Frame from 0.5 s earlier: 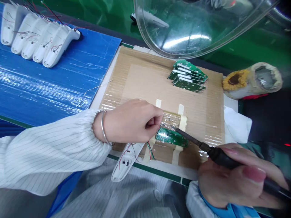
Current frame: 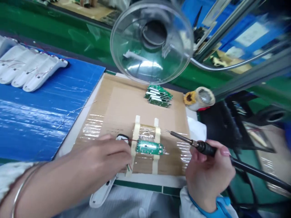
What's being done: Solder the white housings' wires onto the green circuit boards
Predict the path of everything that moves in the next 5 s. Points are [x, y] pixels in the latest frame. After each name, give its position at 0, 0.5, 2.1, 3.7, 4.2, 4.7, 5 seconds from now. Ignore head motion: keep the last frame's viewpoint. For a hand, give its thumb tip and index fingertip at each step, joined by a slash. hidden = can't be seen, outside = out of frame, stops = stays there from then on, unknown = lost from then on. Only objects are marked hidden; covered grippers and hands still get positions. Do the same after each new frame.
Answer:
black soldering iron: [214, 151] [234, 148] hidden [177, 159] [174, 157] [177, 166] [170, 172]
white plastic housing with wires: [101, 161] [95, 147] [99, 133] [97, 134] [100, 127] [99, 128] [122, 174]
right hand: [225, 148]/[208, 145] [215, 131]/[225, 121] unknown

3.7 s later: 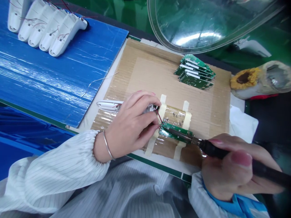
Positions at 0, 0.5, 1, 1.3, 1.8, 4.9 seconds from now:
black soldering iron: [221, 153] [216, 149] [219, 161] [203, 164] [188, 163] [278, 132]
white plastic housing with wires: [119, 107] [122, 101] [122, 101] [146, 153] [160, 164] [161, 160]
green circuit board: [176, 133] [176, 133] [174, 132] [171, 131] [172, 131] [182, 135]
left hand: [156, 124]/[156, 125] [159, 118]/[158, 124] [153, 118]/[154, 120] [140, 168]/[152, 137] [168, 155]/[159, 155] [154, 153]/[167, 161]
right hand: [232, 148]/[215, 144] [216, 142]/[206, 137] [194, 148]/[208, 132] [168, 161]/[192, 135] [155, 166]/[186, 138] [271, 120]/outside

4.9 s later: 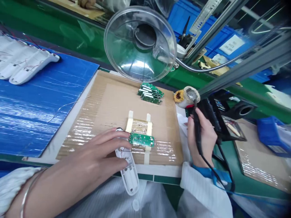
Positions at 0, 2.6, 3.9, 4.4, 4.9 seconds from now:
black soldering iron: [197, 127] [172, 155] [173, 109] [169, 126] [163, 147]
white plastic housing with wires: [127, 165] [120, 158] hidden outside outside
white plastic housing with wires: [32, 67] [32, 67] [69, 40] [67, 101] [110, 156]
left hand: [121, 160]/[132, 165] [127, 151]/[133, 139] [56, 25]/[62, 28] [69, 103]/[68, 102] [122, 119]/[123, 121]
right hand: [192, 120]/[199, 109] [160, 145]/[162, 135] [159, 106]/[168, 92] unknown

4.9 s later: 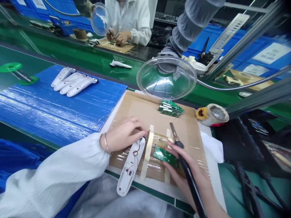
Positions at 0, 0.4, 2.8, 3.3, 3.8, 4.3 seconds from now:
black soldering iron: [186, 167] [174, 167] [200, 161] [237, 155] [232, 160] [207, 152]
white plastic housing with wires: [131, 166] [131, 157] [123, 168] [125, 174] [122, 139] [121, 139]
green circuit board: [165, 156] [160, 154] [163, 155] stops
left hand: [145, 132]/[146, 134] [149, 133]/[151, 133] [149, 144]/[148, 149] [142, 160]/[148, 166] [136, 157]/[146, 151] [146, 148]/[150, 150]
right hand: [170, 163]/[175, 146] [162, 164]/[161, 147] [212, 160]/[202, 156] [220, 141]/[228, 128] [232, 158]/[230, 149] [205, 150]/[208, 145]

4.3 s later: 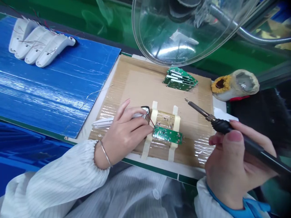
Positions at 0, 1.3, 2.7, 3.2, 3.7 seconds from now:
black soldering iron: [234, 133] hidden [204, 150] [202, 155] [199, 160]
white plastic housing with wires: [116, 120] [114, 122] [114, 114] [115, 112] [120, 115]
left hand: [147, 129]/[152, 131] [150, 130]/[151, 133] [151, 125]/[149, 129] [151, 124]/[150, 128] [138, 127]/[142, 123]

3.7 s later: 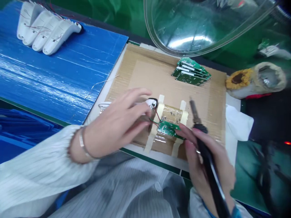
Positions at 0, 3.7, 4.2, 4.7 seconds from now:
black soldering iron: [207, 157] hidden hidden [229, 165]
white plastic housing with wires: [125, 106] [161, 163] [162, 165] [159, 155]
left hand: [144, 119]/[148, 116] [167, 137]/[168, 139] [168, 136]/[167, 139] [151, 140]/[166, 130]

